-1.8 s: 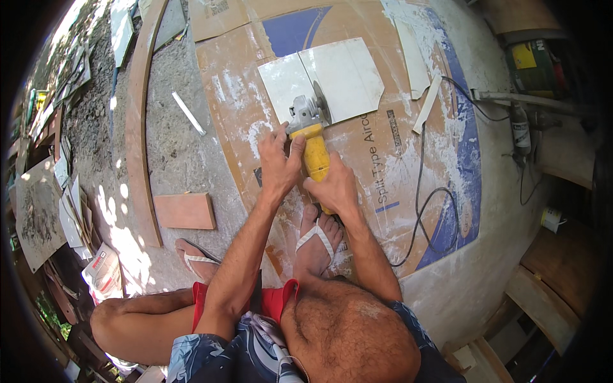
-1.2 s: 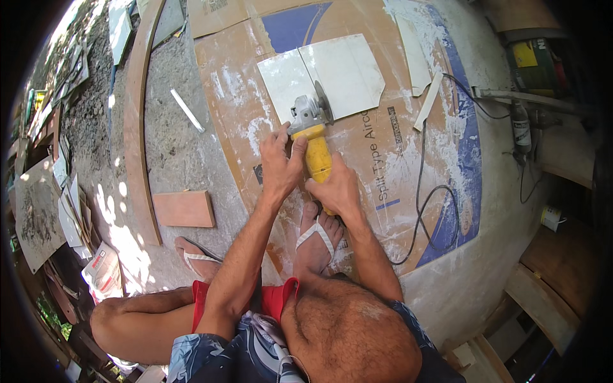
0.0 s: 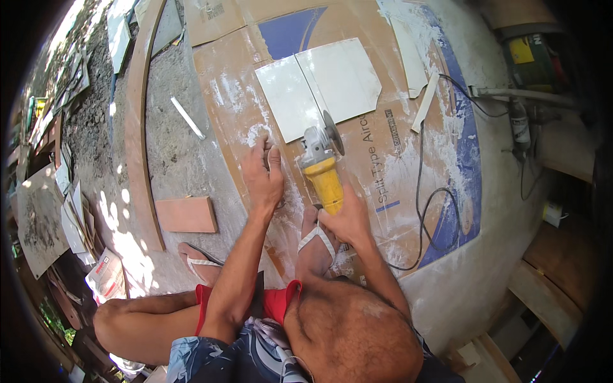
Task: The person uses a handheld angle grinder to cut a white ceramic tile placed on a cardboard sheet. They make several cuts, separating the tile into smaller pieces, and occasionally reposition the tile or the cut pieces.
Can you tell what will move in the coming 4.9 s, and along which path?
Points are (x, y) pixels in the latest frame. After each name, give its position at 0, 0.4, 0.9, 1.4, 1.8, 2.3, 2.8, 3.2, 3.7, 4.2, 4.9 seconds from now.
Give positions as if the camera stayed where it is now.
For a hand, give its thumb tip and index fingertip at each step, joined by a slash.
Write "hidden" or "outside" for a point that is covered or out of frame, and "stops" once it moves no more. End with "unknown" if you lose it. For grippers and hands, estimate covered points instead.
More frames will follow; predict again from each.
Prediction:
yellow angle grinder: (323, 172) (367, 177) (383, 169) (352, 123) (320, 95) stops
large white ceramic tile: (339, 80) (339, 80) (345, 76) (322, 110) (344, 108) stops
rectangular white tile piece: (288, 96) (275, 72) (255, 58) stops
left hand: (292, 152)/(276, 134) (269, 112)/(249, 75) (335, 68)/(314, 38) (317, 103)/(290, 75) (313, 91)/(296, 89) (317, 89)/(307, 90) (315, 88)/(305, 89) (315, 88)/(305, 89) (315, 87)/(305, 90) (316, 86)/(305, 90) (315, 91)/(298, 85)
right hand: (323, 208)/(339, 186) (353, 216)/(368, 200) (364, 205)/(382, 193) (345, 165)/(362, 150) (317, 136)/(335, 120) (319, 136)/(337, 122) stops

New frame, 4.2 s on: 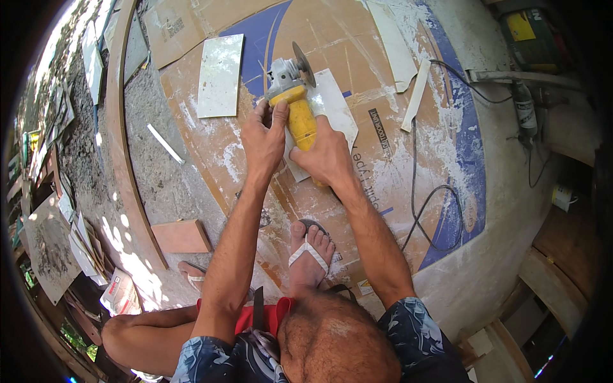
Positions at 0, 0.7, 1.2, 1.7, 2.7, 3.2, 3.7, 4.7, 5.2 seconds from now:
yellow angle grinder: (295, 105) (297, 109) (300, 114) (304, 119) (306, 128) (310, 132) (311, 137) (316, 149) (318, 153)
left hand: (284, 100)/(277, 102) (285, 105)/(269, 97) (288, 110)/(275, 105) (290, 115)/(279, 109) (296, 127)/(279, 115) (299, 132)/(282, 119) (301, 137)/(284, 123) (306, 147)/(288, 131) (309, 153)/(292, 138)
right hand: (297, 151)/(316, 131) (297, 154)/(318, 135) (301, 158)/(320, 138) (303, 163)/(323, 143) (308, 173)/(326, 153) (309, 177)/(328, 156) (311, 183)/(331, 162) (317, 190)/(333, 170) (319, 195)/(336, 172)

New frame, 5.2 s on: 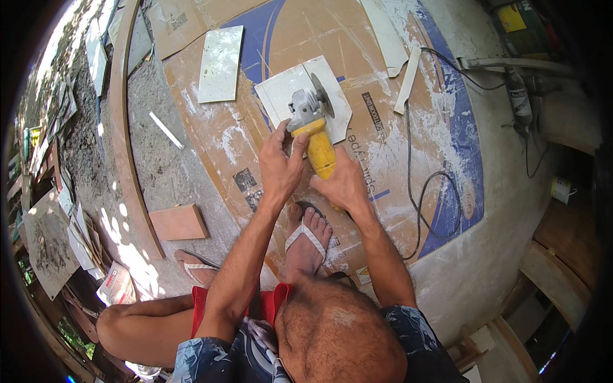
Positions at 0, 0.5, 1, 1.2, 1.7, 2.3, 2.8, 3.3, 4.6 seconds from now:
yellow angle grinder: (314, 136) (316, 140) (318, 143) (317, 141) (319, 144) (320, 149) (322, 152) (324, 157) (328, 166)
left hand: (305, 135)/(289, 122) (307, 139)/(290, 126) (309, 142)/(292, 129) (306, 140)/(291, 127) (308, 143)/(293, 129) (311, 148)/(295, 133) (313, 153)/(297, 137) (315, 157)/(299, 141) (318, 169)/(303, 148)
right hand: (315, 178)/(332, 156) (318, 182)/(334, 161) (320, 184)/(335, 165) (318, 183)/(334, 163) (318, 185)/(335, 165) (320, 189)/(337, 169) (323, 192)/(339, 172) (325, 196)/(341, 177) (327, 203)/(343, 184)

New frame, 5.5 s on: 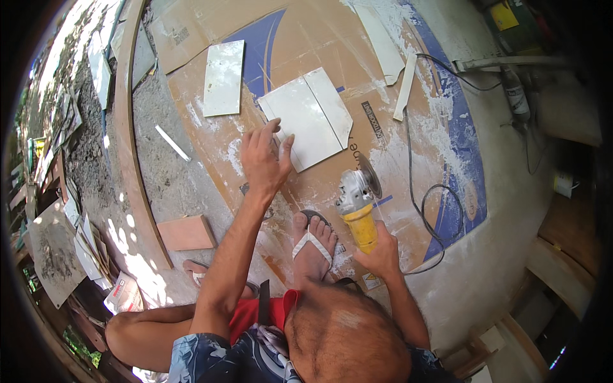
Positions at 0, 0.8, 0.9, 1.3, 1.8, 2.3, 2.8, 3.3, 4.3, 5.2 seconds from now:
yellow angle grinder: (358, 214) (400, 227) (399, 224) (392, 216) (372, 170) (369, 125) (389, 136) (380, 123) (288, 99) (287, 100)
large white ceramic tile: (301, 122) (309, 124) (309, 124) (299, 101) (298, 110) (305, 114) (302, 110) (298, 116) (314, 111) (314, 111)
left hand: (294, 140)/(284, 120) (323, 95)/(355, 56) (301, 132)/(352, 95) (320, 130)/(299, 81) (317, 145)/(276, 117) (323, 140)/(292, 80) (341, 164)/(329, 116) (337, 153)/(330, 118) (286, 96)/(271, 92) (284, 98)/(273, 95)
right hand: (356, 245)/(369, 228) (378, 256)/(395, 243) (377, 255)/(395, 242) (371, 246)/(388, 230) (354, 209)/(370, 192) (354, 167)/(369, 147) (366, 173)/(382, 152) (359, 166)/(373, 145) (291, 143)/(309, 123) (290, 144)/(308, 125)

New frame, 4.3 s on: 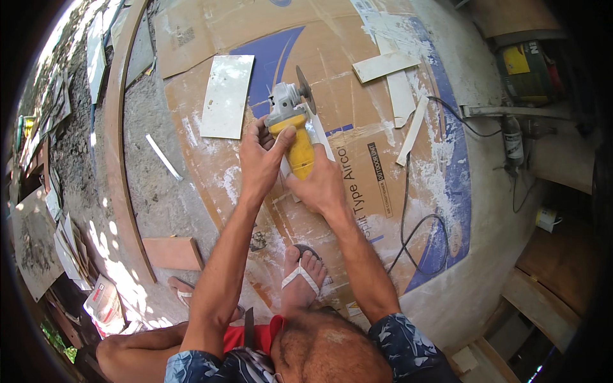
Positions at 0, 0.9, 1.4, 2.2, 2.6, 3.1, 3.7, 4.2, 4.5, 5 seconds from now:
yellow angle grinder: (292, 129) (290, 130) (290, 130) (292, 134) (292, 133) (294, 137) (296, 141) (297, 146) (298, 149) (301, 152)
left hand: (292, 128)/(274, 117) (290, 129)/(276, 121) (289, 129)/(276, 122) (288, 129)/(280, 128) (288, 130)/(279, 128) (290, 133)/(280, 131) (292, 138)/(283, 136) (294, 142)/(283, 142) (295, 147)/(284, 146) (298, 151)/(285, 149)

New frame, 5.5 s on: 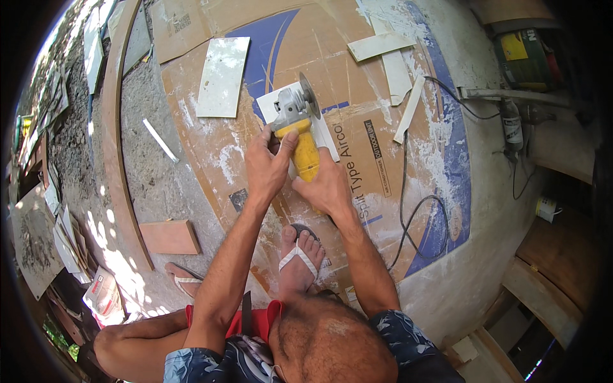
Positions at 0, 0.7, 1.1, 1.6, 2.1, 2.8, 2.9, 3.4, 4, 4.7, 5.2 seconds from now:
yellow angle grinder: (299, 135) (301, 140) (302, 143) (304, 147) (307, 152) (309, 160) (309, 160) (310, 162) (312, 167) (314, 172) (315, 176)
left hand: (296, 132)/(282, 133) (298, 138)/(283, 138) (299, 141)/(283, 139) (301, 147)/(286, 145) (300, 151)/(289, 145) (303, 160)/(291, 156) (303, 161)/(291, 156) (305, 162)/(293, 156) (308, 168)/(294, 160) (312, 175)/(293, 161) (314, 180)/(293, 163)
right hand: (297, 181)/(317, 160) (300, 185)/(318, 166) (301, 188)/(319, 168) (303, 192)/(320, 171) (305, 194)/(321, 173) (308, 204)/(324, 184) (308, 204)/(324, 184) (309, 205)/(326, 186) (311, 210)/(328, 190) (314, 215)/(330, 194) (315, 218)/(331, 199)

